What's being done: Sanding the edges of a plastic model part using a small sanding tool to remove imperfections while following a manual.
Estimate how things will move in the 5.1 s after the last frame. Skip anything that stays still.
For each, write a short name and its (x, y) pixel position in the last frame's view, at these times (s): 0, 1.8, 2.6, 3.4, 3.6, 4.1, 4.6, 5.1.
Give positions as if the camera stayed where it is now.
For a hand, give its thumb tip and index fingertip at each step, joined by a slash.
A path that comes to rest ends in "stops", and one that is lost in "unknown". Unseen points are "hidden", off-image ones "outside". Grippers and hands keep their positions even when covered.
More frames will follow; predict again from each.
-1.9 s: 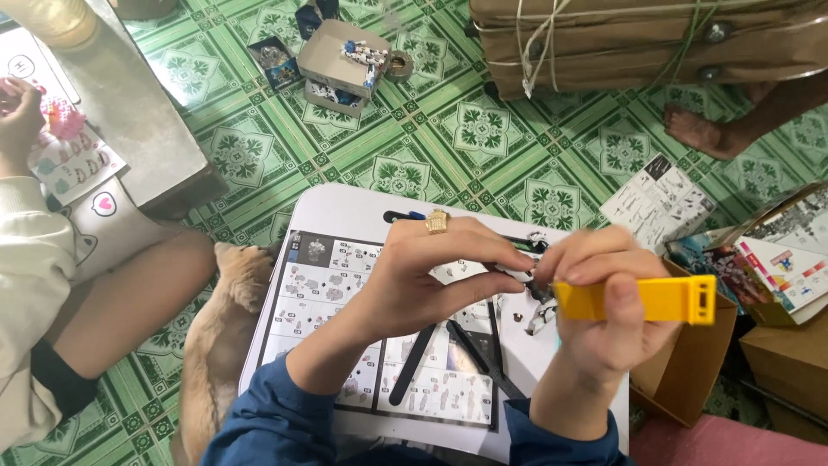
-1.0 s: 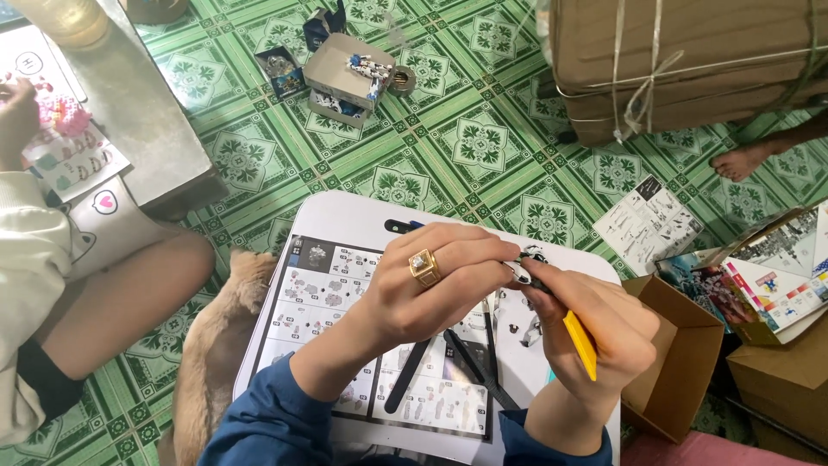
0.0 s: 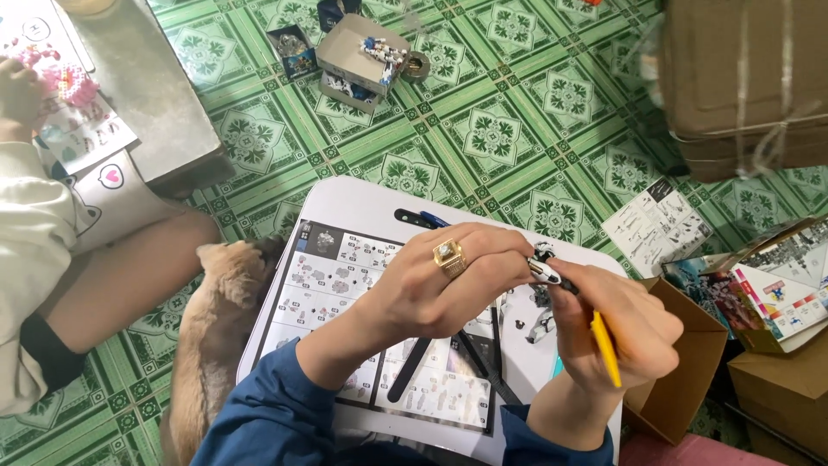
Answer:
yellow plastic part separator tool: (604, 347) (568, 279) (514, 352) (502, 343) (490, 346) (478, 358) (493, 329) (498, 330)
small black and white model part: (547, 273) (517, 267) (466, 346) (466, 328) (461, 328) (450, 332) stops
left hand: (522, 272)/(520, 267) (398, 239)/(425, 220) (389, 359)/(386, 360) (449, 329)/(456, 323) (445, 328)/(451, 322) (441, 327)/(435, 331) (443, 326)/(444, 323) (440, 325)/(440, 322)
right hand: (547, 283)/(562, 261) (536, 275)/(528, 257) (475, 349)/(467, 348) (473, 332)/(465, 328) (464, 334)/(457, 327) (459, 336)/(449, 326) (463, 331)/(455, 326) (459, 333)/(462, 329)

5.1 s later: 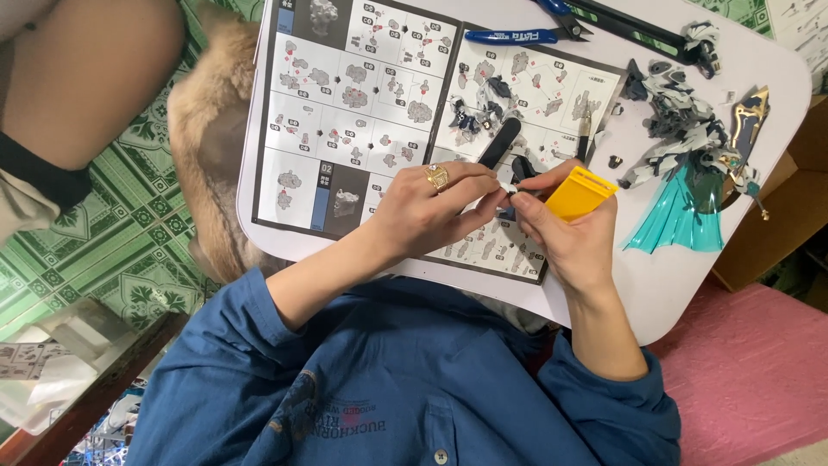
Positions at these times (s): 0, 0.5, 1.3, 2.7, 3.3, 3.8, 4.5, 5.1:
yellow plastic part separator tool: (578, 195) (573, 206) (560, 219) (565, 200) (552, 201) (546, 200) (614, 273) (643, 265)
small black and white model part: (508, 190) (505, 193) (509, 194) (502, 194) (495, 191) (487, 195) (520, 223) (537, 243)
left hand: (493, 186)/(494, 186) (490, 190)/(492, 195) (500, 183)/(493, 188) (499, 196)/(484, 187) (495, 193)/(487, 183) (486, 198)/(484, 189) (489, 225)/(514, 213) (491, 258)/(503, 246)
right hand: (517, 195)/(522, 189) (508, 204)/(523, 204) (516, 201)/(509, 193) (514, 207)/(514, 193) (512, 197)/(508, 185) (506, 198)/(505, 190) (528, 227)/(533, 224) (611, 235)/(627, 218)

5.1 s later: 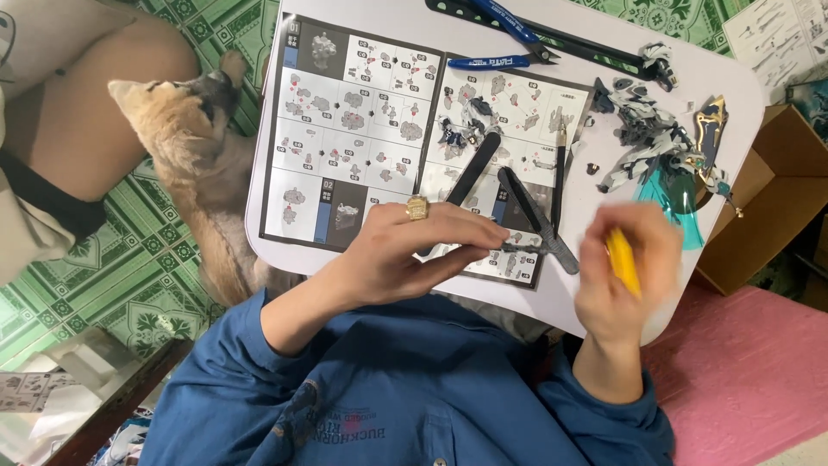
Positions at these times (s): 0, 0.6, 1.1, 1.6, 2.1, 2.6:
yellow plastic part separator tool: (622, 260) (614, 217) (575, 261) (567, 256) (565, 251) (580, 226)
small black and white model part: (520, 242) (502, 237) (510, 248) (509, 243) (512, 240) hidden
left hand: (481, 258)/(490, 246) (462, 248)/(472, 235) (472, 260)/(489, 244) (482, 253)/(496, 245) (487, 249)/(502, 236) (483, 228)/(501, 201)
right hand: (592, 235)/(604, 218) (596, 213)/(579, 199) (539, 258)/(547, 244) (544, 250)/(539, 244) (542, 245)/(542, 240) (563, 221)/(558, 216)

